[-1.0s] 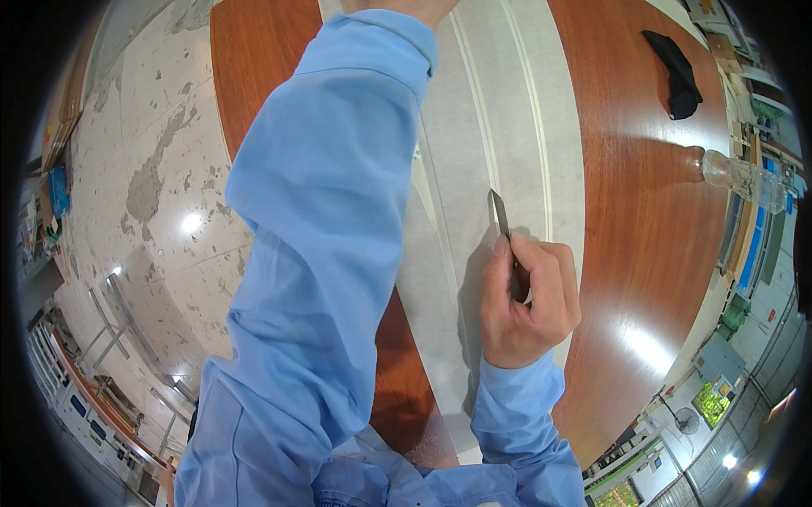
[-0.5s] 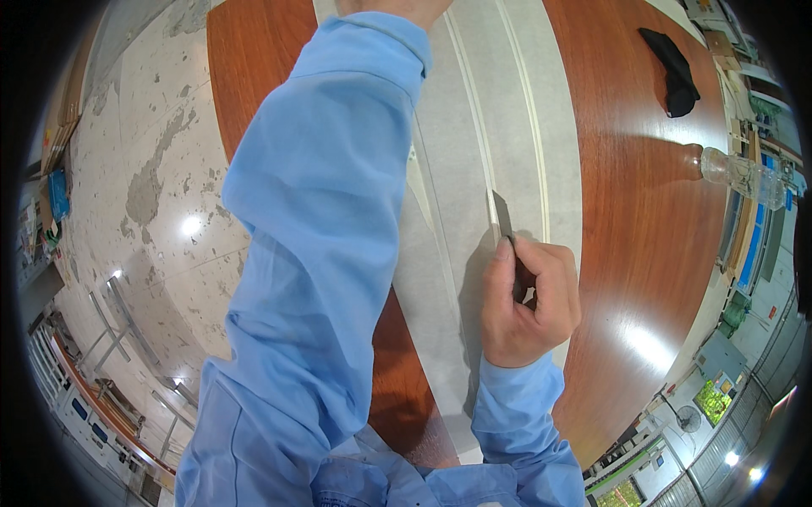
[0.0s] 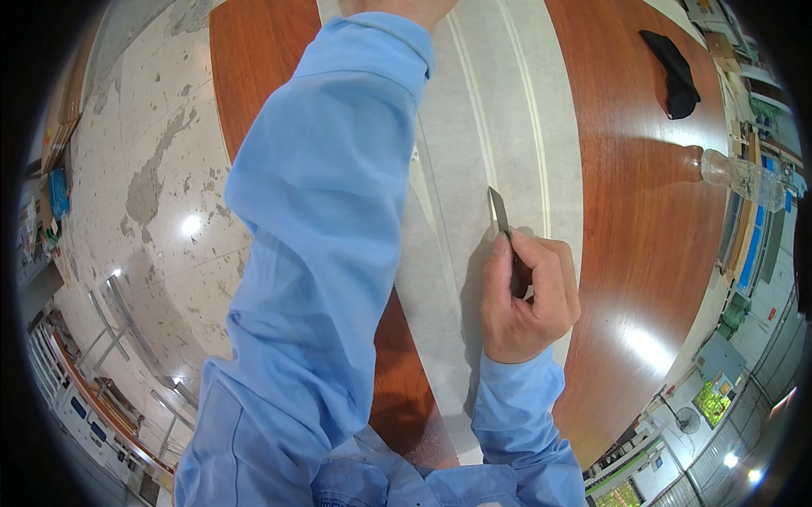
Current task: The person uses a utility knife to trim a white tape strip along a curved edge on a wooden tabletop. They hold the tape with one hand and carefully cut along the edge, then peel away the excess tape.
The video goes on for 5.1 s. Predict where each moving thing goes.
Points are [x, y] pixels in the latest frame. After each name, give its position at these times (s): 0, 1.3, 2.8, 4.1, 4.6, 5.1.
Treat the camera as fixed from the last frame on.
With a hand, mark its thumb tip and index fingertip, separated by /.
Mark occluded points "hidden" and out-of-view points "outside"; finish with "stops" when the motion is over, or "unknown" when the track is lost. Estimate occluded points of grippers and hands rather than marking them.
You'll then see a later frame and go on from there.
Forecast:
dark metal utility knife blade: [502, 222] [503, 254] [504, 287] [505, 297] [505, 299] [504, 305]
right hand: [499, 242]/[510, 234] [501, 278]/[513, 266] [499, 307]/[513, 296] [499, 314]/[513, 305] [502, 311]/[513, 309] [498, 322]/[512, 314]

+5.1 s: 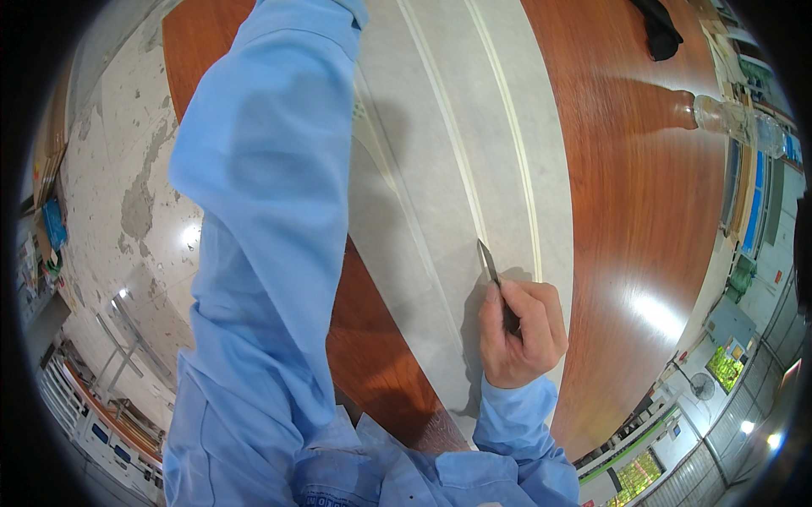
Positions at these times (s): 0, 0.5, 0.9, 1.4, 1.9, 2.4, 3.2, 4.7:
dark metal utility knife blade: [492, 270] [493, 276] [498, 277] [493, 275] [495, 278] [493, 286] [587, 327] [589, 311]
left hand: outside outside outside outside outside outside [354, 156]/[384, 93] [249, 30]/outside
right hand: [488, 290]/[501, 279] [489, 295]/[502, 283] [492, 297]/[507, 285] [489, 293]/[503, 283] [491, 296]/[504, 285] [490, 304]/[501, 296] [576, 337]/[578, 335] [579, 323]/[577, 323]

